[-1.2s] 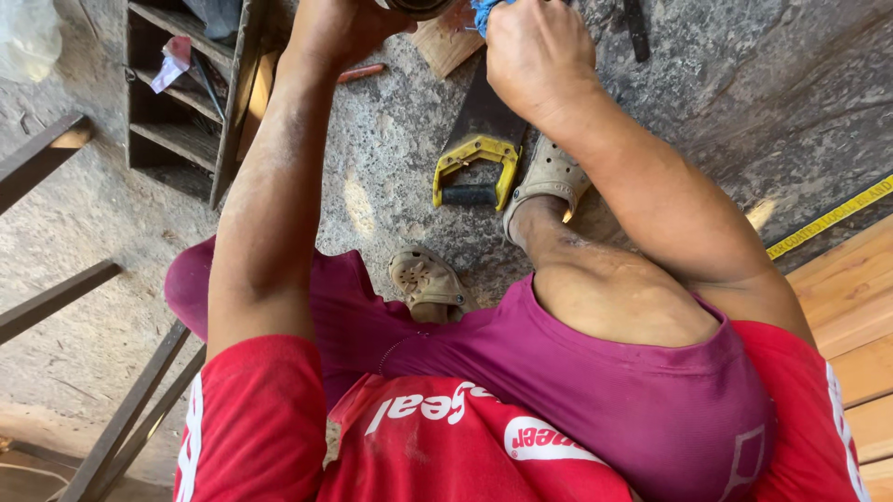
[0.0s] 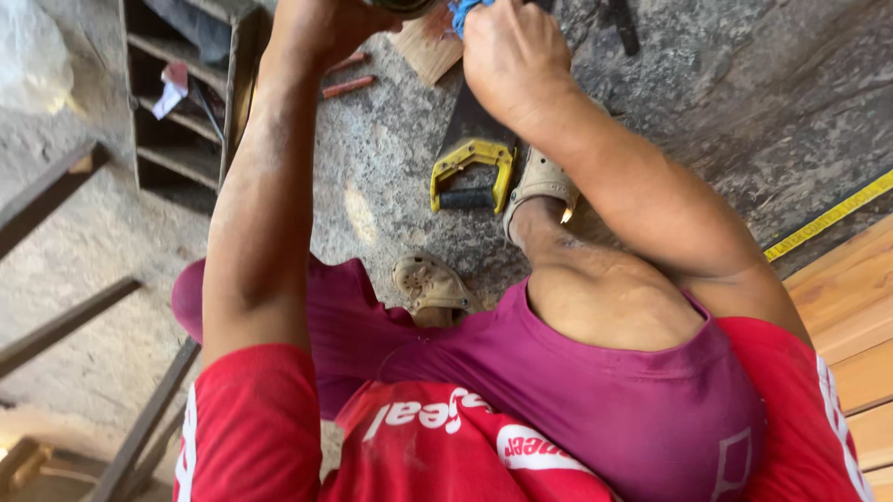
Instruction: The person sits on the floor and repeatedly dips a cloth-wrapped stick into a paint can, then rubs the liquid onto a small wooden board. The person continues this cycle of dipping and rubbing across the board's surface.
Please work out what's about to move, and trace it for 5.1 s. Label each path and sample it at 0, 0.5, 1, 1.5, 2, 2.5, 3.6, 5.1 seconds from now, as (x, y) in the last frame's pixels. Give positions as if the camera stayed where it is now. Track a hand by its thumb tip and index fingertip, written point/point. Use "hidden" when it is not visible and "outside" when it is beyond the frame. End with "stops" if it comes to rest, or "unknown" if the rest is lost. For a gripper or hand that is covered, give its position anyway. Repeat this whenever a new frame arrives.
open yellow paint can: hidden hidden outside (367, 6) outside stops
thin dark mixing stick: hidden hidden outside (464, 20) outside (505, 3) outside outside
scraper wrapped in blue cloth: (465, 13) outside outside outside (585, 50) outside outside outside

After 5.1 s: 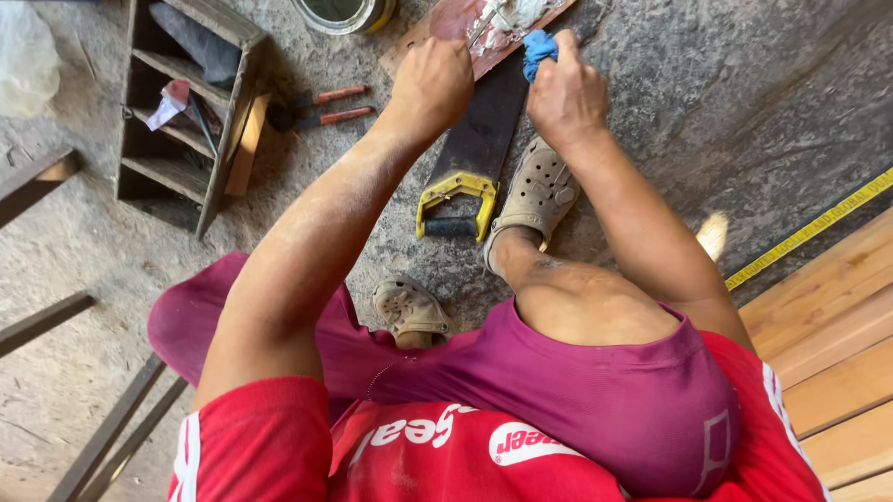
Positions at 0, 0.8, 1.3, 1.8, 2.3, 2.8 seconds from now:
thin dark mixing stick: (474, 36) hidden hidden (453, 35) (428, 85) (433, 104)
scraper wrapped in blue cloth: (539, 49) (608, 28) (559, 32) (550, 39) (512, 82) (505, 98)
left hand: (457, 52)/(454, 66) (441, 52)/(441, 48) (443, 41)/(448, 32) (426, 52)/(436, 47) (409, 108)/(421, 82) (421, 114)/(424, 93)
right hand: (556, 54)/(563, 69) (599, 34)/(609, 33) (562, 60)/(563, 68) (547, 72)/(556, 74) (524, 106)/(529, 116) (527, 100)/(538, 90)

